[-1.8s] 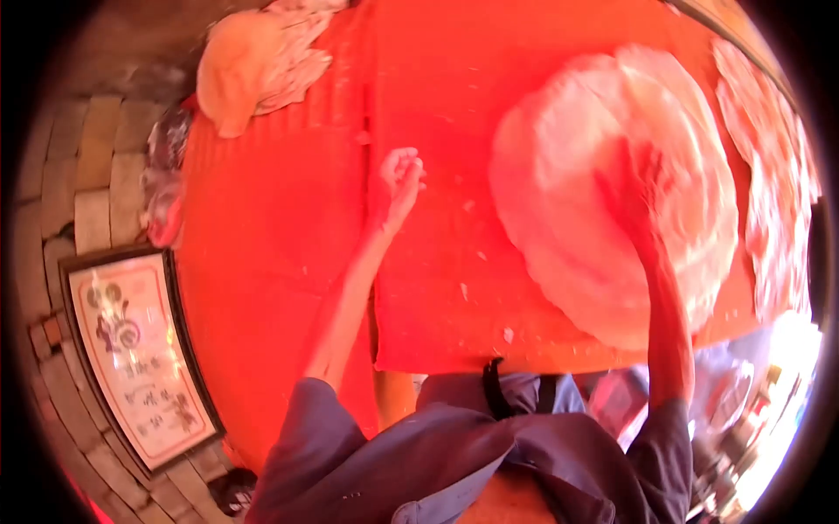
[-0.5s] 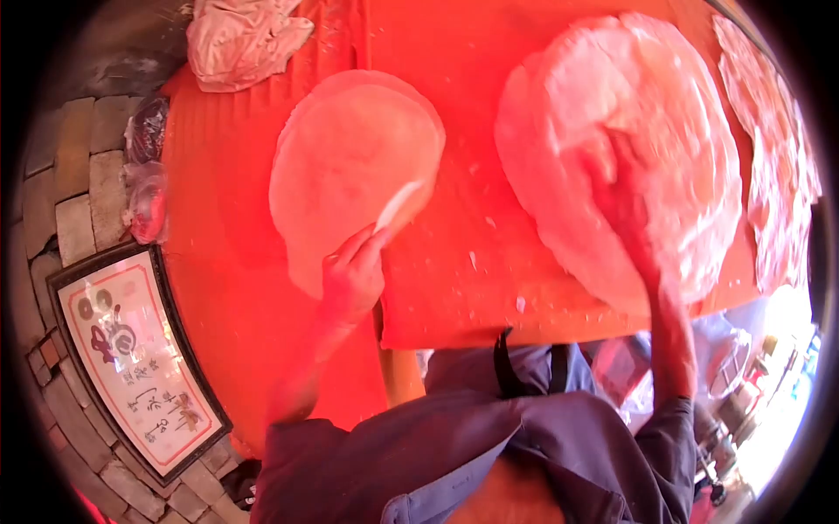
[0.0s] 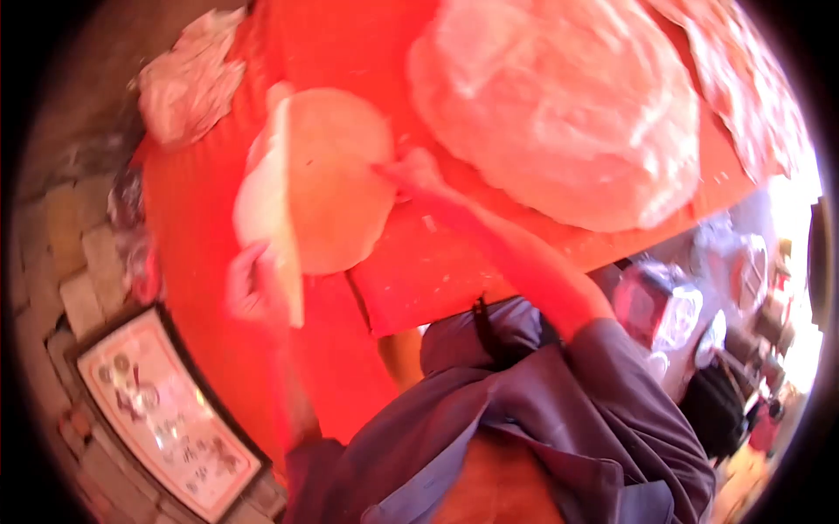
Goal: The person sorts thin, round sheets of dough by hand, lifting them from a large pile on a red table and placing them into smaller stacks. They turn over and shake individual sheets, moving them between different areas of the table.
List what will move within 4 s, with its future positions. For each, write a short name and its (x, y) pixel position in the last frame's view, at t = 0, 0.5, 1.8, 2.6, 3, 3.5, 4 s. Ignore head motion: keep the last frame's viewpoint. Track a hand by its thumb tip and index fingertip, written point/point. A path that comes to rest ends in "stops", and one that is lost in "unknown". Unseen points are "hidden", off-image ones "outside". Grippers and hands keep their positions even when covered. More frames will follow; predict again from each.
thin round dough sheet: (334, 177) (704, 71) hidden hidden hidden hidden hidden
thin round dough sheet: (266, 210) (263, 197) (639, 81) (686, 146) hidden hidden hidden
left hand: (257, 258)/(254, 247) (166, 260)/(161, 245) (637, 113)/(640, 81) (686, 170)/(696, 137) (717, 295)/(729, 275) (662, 396)/(674, 394) (659, 399)/(669, 394)
right hand: (376, 174)/(381, 170) (681, 72)/(667, 37) (613, 308)/(621, 297) (608, 352)/(619, 353) (617, 402)/(625, 404) (605, 450)/(611, 450) (618, 453)/(625, 453)

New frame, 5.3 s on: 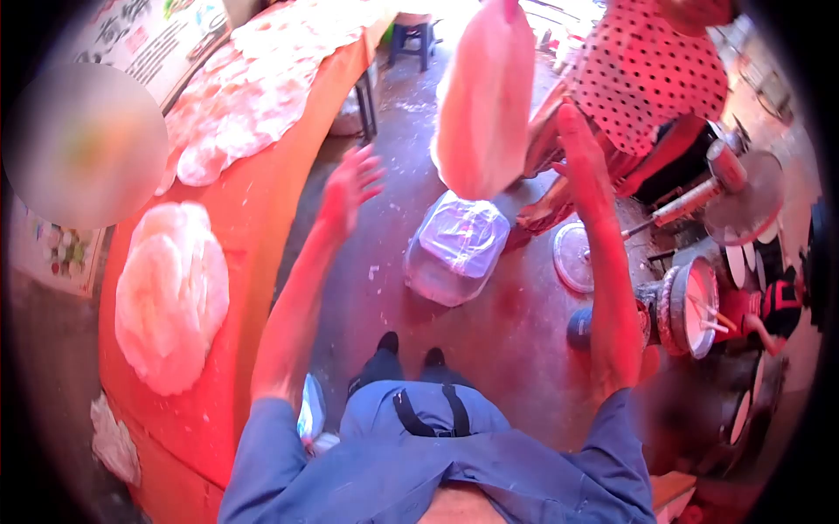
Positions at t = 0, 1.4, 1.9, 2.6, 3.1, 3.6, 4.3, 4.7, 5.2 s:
stack of round dough sheets: (485, 102) outside outside outside outside outside outside outside outside
left hand: (353, 153)/(370, 151) outside outside outside outside outside outside outside outside
right hand: (562, 115)/(565, 108) outside outside outside outside (171, 522)/(168, 516) outside outside outside

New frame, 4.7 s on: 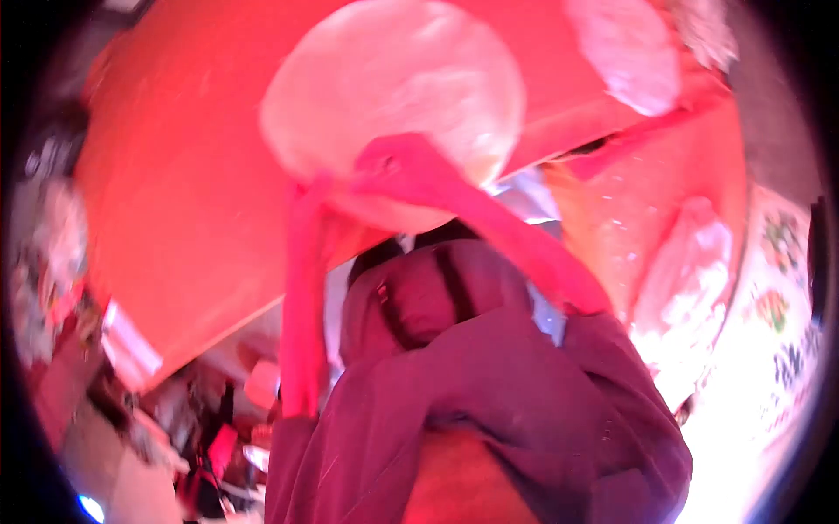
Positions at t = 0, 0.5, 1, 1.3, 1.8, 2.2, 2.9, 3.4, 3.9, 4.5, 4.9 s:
stack of round dough sheets: (396, 107) (405, 106) (401, 105) (388, 130) (397, 106) (400, 96) (407, 99) (398, 109) (397, 106) (362, 139) (358, 134)
thin round dough sheet: hidden hidden hidden (389, 35) outside outside outside hidden hidden hidden hidden
thin round dough sheet: hidden hidden hidden hidden hidden hidden hidden hidden hidden (559, 18) (591, 47)
left hand: (322, 171)/(321, 151) (324, 185)/(324, 167) (320, 185)/(322, 171) (323, 183)/(323, 169) (322, 186)/(319, 166) (338, 168)/(332, 144) (331, 182)/(328, 168) (327, 190)/(325, 177) (337, 180)/(332, 165) (284, 220)/(291, 204) (305, 205)/(305, 180)
right hand: (356, 189)/(361, 173) (347, 180)/(363, 168) (359, 173)/(370, 164) (446, 91)/(452, 81) (606, 39)/(611, 28) (397, 149)/(389, 138) (379, 161)/(385, 154) (650, 35)/(668, 30) (388, 166)/(389, 157) (686, 24)/(700, 23) (361, 209)/(359, 174)

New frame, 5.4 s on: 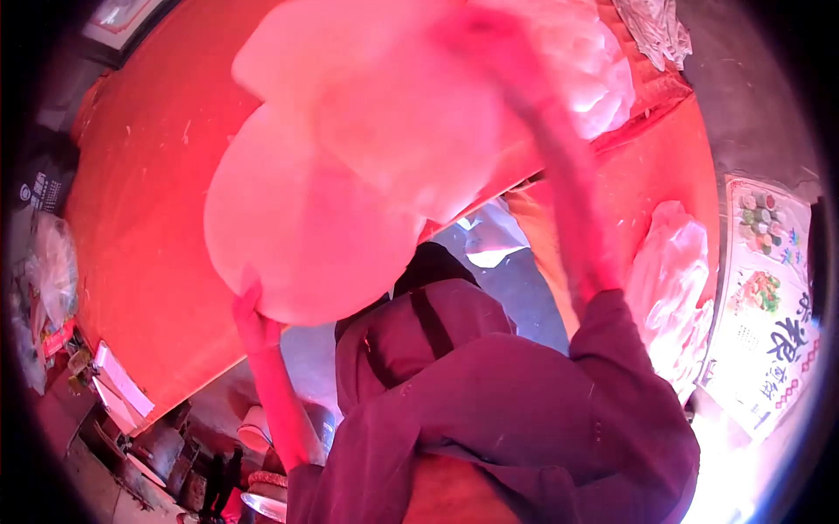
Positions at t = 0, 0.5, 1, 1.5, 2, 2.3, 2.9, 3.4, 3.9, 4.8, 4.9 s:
stack of round dough sheets: (302, 223) (304, 196) (290, 216) (303, 204) (299, 219) (293, 218) (278, 270) (265, 256) (267, 256) (240, 271) (247, 264)
thin round dough sheet: (393, 92) (515, 60) (515, 60) (515, 60) hidden hidden hidden hidden hidden hidden hidden
thin round dough sheet: hidden hidden hidden hidden (479, 86) (530, 46) (530, 46) hidden hidden hidden hidden
thin round dough sheet: hidden hidden hidden hidden hidden hidden (256, 162) (474, 14) (313, 87) stops
left hand: (261, 283)/(266, 267) (255, 285)/(257, 270) (251, 277)/(243, 255) (258, 285)/(257, 272) (248, 307)/(252, 289) (250, 310)/(241, 286) (239, 328)/(235, 315) (235, 335)/(241, 319) (235, 338)/(237, 316) (214, 338)/(218, 314) (236, 336)/(228, 326)
right hand: (453, 71)/(457, 54) (340, 205)/(343, 172) (282, 275)/(289, 273) (267, 282)/(270, 269) (594, 87)/(600, 84) (381, 194)/(384, 167) (291, 143)/(293, 138) (534, 110)/(551, 86) (547, 121)/(548, 116) (256, 320)/(268, 316) (252, 320)/(265, 316)

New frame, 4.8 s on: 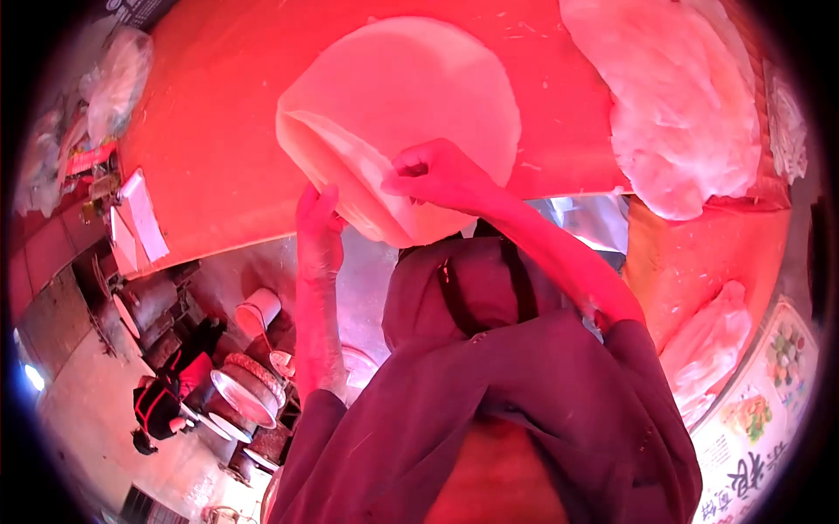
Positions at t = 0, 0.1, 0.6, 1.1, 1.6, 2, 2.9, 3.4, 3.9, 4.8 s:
stack of round dough sheets: (400, 124) (398, 125) (396, 133) (375, 147) (382, 136) (377, 143) (352, 168) (347, 159) (339, 166) (331, 177)
thin round dough sheet: hidden hidden (377, 136) outside hidden hidden hidden hidden hidden hidden
thin round dough sheet: hidden hidden hidden hidden hidden (308, 157) (481, 5) outside stops
thin round dough sheet: hidden hidden hidden hidden hidden hidden hidden hidden (327, 210) (544, 54)
left hand: (330, 184)/(338, 162) (338, 199)/(328, 184) (321, 209)/(325, 194) (308, 238)/(308, 218) (307, 226)/(306, 203) (306, 230)/(313, 221) (289, 241)/(289, 223) (272, 248)/(279, 218) (294, 240)/(284, 223) (255, 263)/(265, 234)
right hand: (390, 186)/(399, 189) (379, 186)/(390, 189) (368, 154)/(378, 153) unknown

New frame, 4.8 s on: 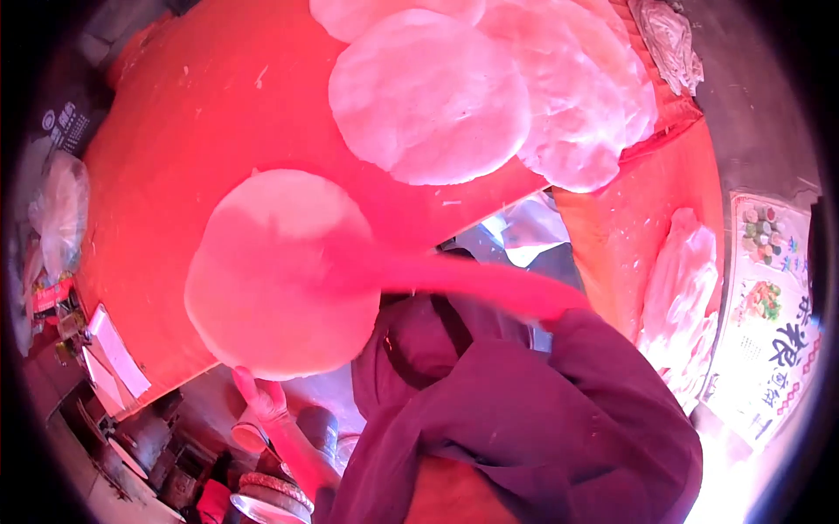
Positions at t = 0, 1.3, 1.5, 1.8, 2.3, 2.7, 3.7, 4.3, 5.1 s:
stack of round dough sheets: (282, 272) (272, 278) (281, 280) (290, 275) (292, 272) (286, 279) (255, 293) (218, 276) (524, 144)
thin round dough sheet: hidden (668, 112) (667, 135) (662, 136) (662, 136) (662, 136) (662, 136) hidden hidden
thin round dough sheet: hidden hidden hidden hidden hidden hidden hidden (610, 154) (637, 172)
left hand: (238, 370)/(238, 342) (236, 348)/(241, 337) (230, 352)/(236, 331) (231, 355)/(230, 323) (237, 342)/(234, 321) (238, 349)/(231, 324) (201, 343)/(198, 322) (139, 305)/(135, 278) (387, 154)/(371, 135)
right hand: (323, 271)/(316, 231) (679, 137)/(676, 142) (663, 158)/(664, 165) (549, 188)/(551, 188) (261, 367)/(280, 349) (249, 352)/(264, 334) (251, 321)/(255, 296) (634, 216)/(636, 220) (612, 208)/(579, 186)

